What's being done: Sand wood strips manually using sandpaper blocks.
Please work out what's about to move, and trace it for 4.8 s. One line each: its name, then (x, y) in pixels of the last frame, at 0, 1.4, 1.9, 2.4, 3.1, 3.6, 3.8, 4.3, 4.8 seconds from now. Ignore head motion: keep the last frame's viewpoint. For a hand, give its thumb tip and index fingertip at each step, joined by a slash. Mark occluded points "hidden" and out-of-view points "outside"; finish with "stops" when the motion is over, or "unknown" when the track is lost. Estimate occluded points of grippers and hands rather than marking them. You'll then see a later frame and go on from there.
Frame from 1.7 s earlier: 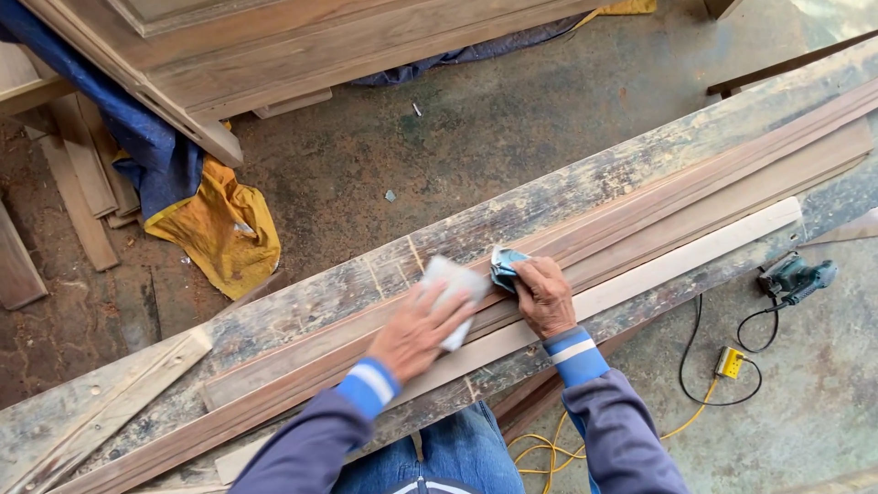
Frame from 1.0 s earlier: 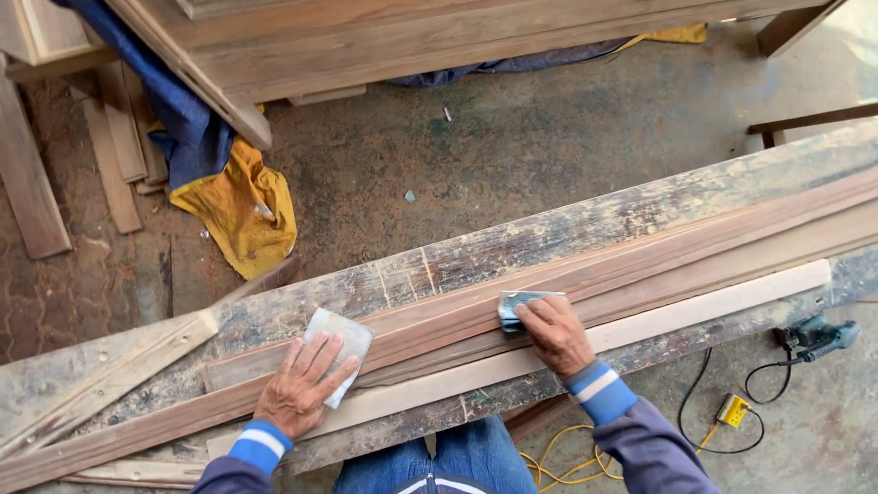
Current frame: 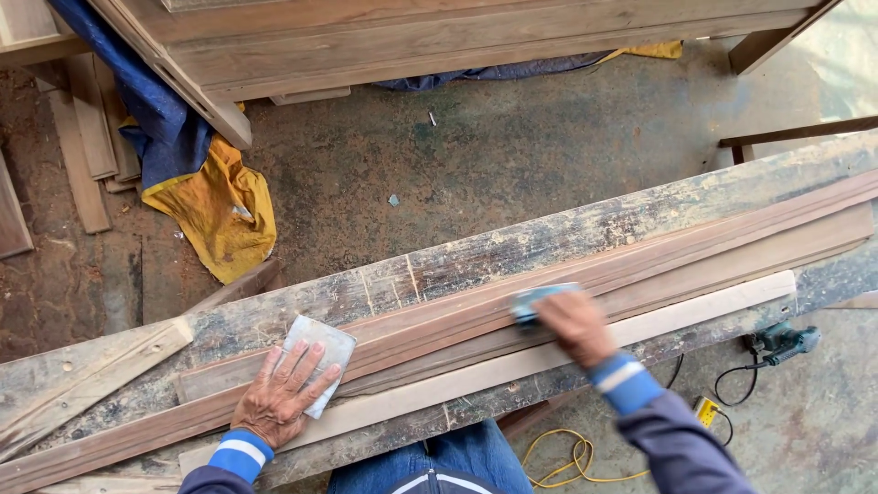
folded blue sandpaper block: (540, 302) (574, 281) (636, 259) (684, 257) (646, 277) (702, 252) (540, 309) (608, 311) (561, 308)
grey-white sandpaper sheet: (317, 362) (310, 363) hidden hidden (445, 331) stops
right hand: (550, 311)/(537, 303) (562, 285)/(573, 271) (631, 256)/(622, 263) (674, 251)/(676, 248) (632, 267)/(622, 275) (695, 248)/(689, 256) (529, 314)/(532, 303) (609, 301)/(621, 290) (561, 300)/(563, 300)

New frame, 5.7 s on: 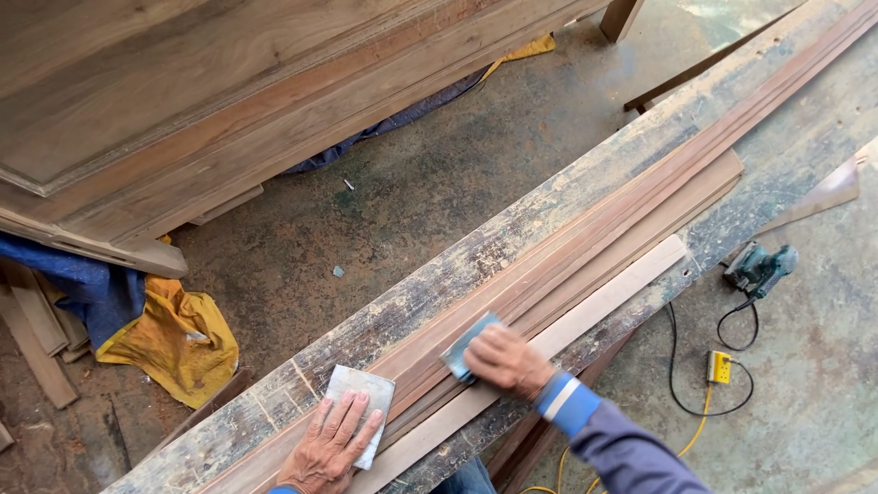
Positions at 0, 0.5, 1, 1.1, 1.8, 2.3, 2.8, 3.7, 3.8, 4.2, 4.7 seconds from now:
folded blue sandpaper block: (471, 347) (502, 314) (497, 316) (550, 284) (464, 330) (539, 269) (645, 191) (640, 189) (638, 186) (629, 191) (579, 266)
grey-white sandpaper sheet: (357, 413) (356, 414) (355, 413) (358, 413) (351, 415) (352, 398) (376, 369) (601, 235) (605, 229) (397, 377) (392, 384)
left hand: (357, 450)/(375, 411) (362, 452)/(374, 412) (357, 451)/(375, 411) (359, 449)/(377, 410) (351, 451)/(373, 411) (363, 422)/(373, 404) (399, 386)/(416, 364) (597, 262)/(623, 227) (608, 258)/(626, 222) (408, 409)/(418, 371) (408, 412)/(410, 376)
right hand: (479, 345)/(473, 347) (500, 318)/(502, 318) (496, 321)/(501, 321) (527, 306)/(537, 299) (449, 328)/(460, 322) (536, 279)/(529, 278) (645, 198)/(642, 186) (641, 197)/(637, 186) (642, 195)/(637, 184) (635, 190)/(628, 184) (587, 279)/(572, 264)

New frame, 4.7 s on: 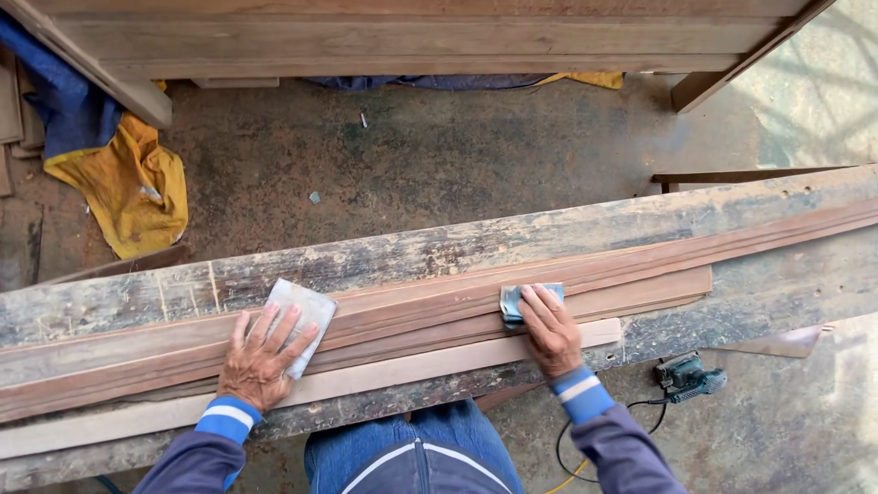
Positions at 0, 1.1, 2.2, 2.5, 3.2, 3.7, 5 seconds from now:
folded blue sandpaper block: (528, 303) (538, 296) (467, 309) (539, 290) (547, 290) (543, 293) (416, 317)
right hand: (530, 319)/(522, 299) (541, 305)/(528, 297) (465, 321)/(458, 307) (548, 298)/(535, 289) (548, 300)/(543, 289) (548, 308)/(537, 292) (422, 335)/(408, 316)

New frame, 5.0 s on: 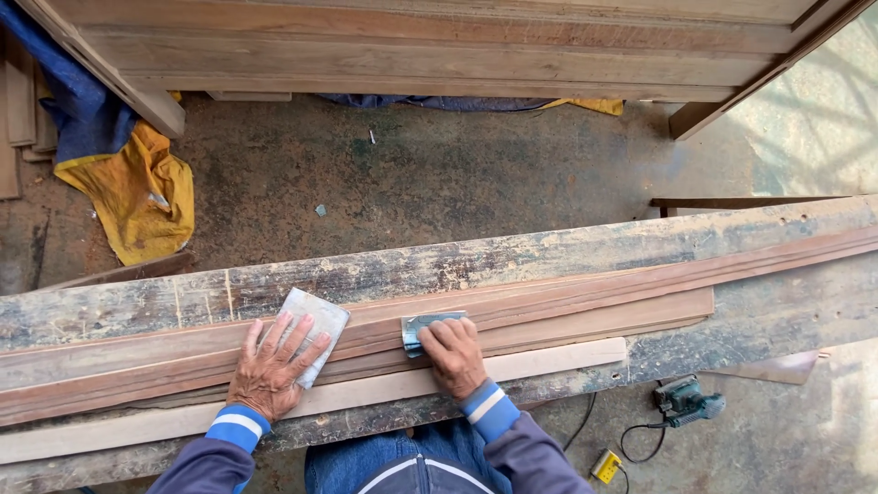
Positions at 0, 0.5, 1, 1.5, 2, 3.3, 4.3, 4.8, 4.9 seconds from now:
folded blue sandpaper block: (429, 331) (415, 336) (456, 330) (509, 329) (359, 359) (229, 347) (225, 352) (191, 363) (250, 352)
grey-white sandpaper sheet: (310, 335) (308, 335) (304, 335) (296, 333) outside outside stops
left hand: (312, 368)/(329, 336) (309, 368)/(327, 337) (305, 367)/(321, 337) (295, 365)/(312, 337) (12, 382)/outside outside outside outside outside
right hand: (435, 350)/(422, 330) (435, 345)/(425, 331) (465, 344)/(451, 327) (511, 341)/(501, 329) (367, 367)/(352, 355) (238, 355)/(220, 346) (240, 364)/(216, 347) (208, 367)/(187, 355) (265, 363)/(245, 349)

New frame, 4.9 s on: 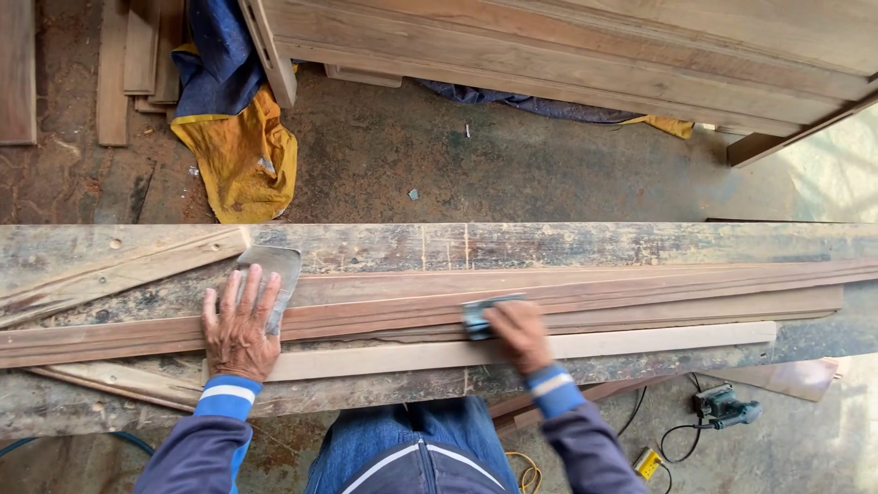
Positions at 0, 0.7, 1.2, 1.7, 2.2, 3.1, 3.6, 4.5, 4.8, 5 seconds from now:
folded blue sandpaper block: (488, 316) (437, 300) (271, 320) (207, 331) (224, 330) (366, 319) (316, 321) (417, 317) (219, 327) (304, 328)
grey-white sandpaper sheet: (268, 285) (260, 282) (122, 298) (121, 300) (119, 302) (115, 302) (121, 299) (117, 300) (138, 289) (87, 288)
left hand: (279, 312)/(277, 277) (247, 316)/(260, 275) (112, 319)/(109, 280) (99, 329)/(104, 281) (95, 335)/(104, 282) (97, 328)/(104, 284) (92, 330)/(112, 283) (96, 325)/(104, 283) (113, 314)/(124, 272) (64, 303)/(61, 265)
right hand: (498, 327)/(490, 312) (448, 314)/(435, 301) (282, 342)/(266, 319) (215, 344)/(194, 330) (237, 346)/(213, 330) (378, 329)/(361, 315) (328, 335)/(312, 320) (410, 320)/(404, 312) (232, 354)/(210, 330) (324, 342)/(297, 325)

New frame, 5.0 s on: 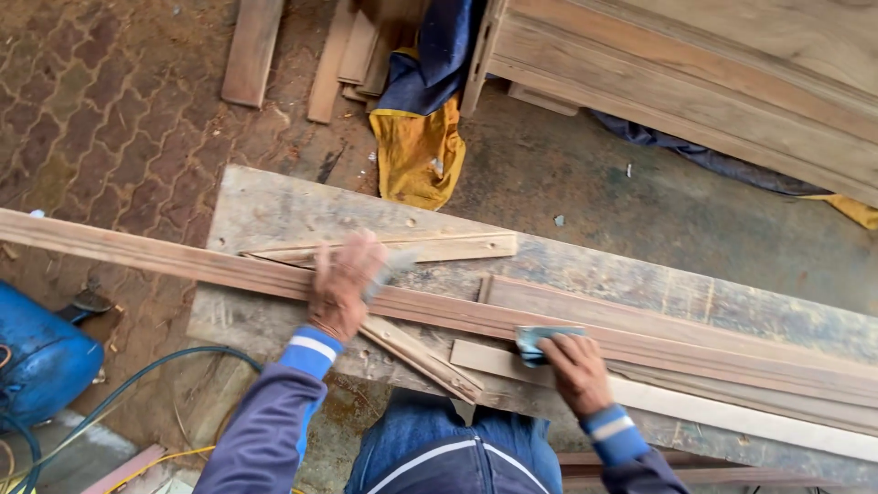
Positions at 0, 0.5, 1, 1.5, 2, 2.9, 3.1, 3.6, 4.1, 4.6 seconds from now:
folded blue sandpaper block: (545, 343) (392, 323) (423, 328) (409, 329) (359, 317) (361, 308) (353, 306) (593, 343) (721, 362) (768, 365)
grey-white sandpaper sheet: (386, 270) (294, 226) (288, 227) (286, 231) (273, 233) (271, 216) (267, 217) (378, 309) (547, 361) (696, 375)
left hand: (359, 277)/(383, 250) (305, 260)/(297, 217) (298, 268)/(290, 219) (295, 273)/(287, 224) (299, 263)/(299, 214) (271, 254)/(284, 211) (272, 258)/(281, 213) (350, 333)/(391, 309) (509, 384)/(562, 364) (663, 389)/(710, 380)
right hand: (559, 359)/(543, 340) (403, 336)/(389, 319) (435, 341)/(419, 322) (421, 355)/(401, 329) (372, 343)/(353, 312) (366, 329)/(356, 303) (360, 325)/(349, 299) (592, 356)/(599, 347) (723, 372)/(721, 372) (764, 375)/(768, 375)

